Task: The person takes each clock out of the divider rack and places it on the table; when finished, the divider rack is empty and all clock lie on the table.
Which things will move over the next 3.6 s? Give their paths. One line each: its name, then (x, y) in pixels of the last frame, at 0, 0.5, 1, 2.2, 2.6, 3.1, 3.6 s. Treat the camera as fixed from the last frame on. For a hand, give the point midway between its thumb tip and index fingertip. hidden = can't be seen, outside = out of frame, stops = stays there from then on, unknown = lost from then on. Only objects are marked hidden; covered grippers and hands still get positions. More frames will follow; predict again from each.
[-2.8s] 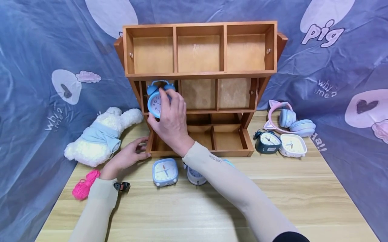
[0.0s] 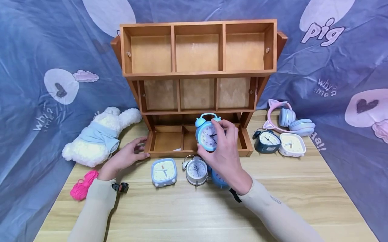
light blue twin-bell alarm clock: (209, 134) (221, 144) (232, 152) (251, 169) (251, 171) stops
right hand: (208, 134) (222, 142) (235, 150) (256, 167) (254, 171) stops

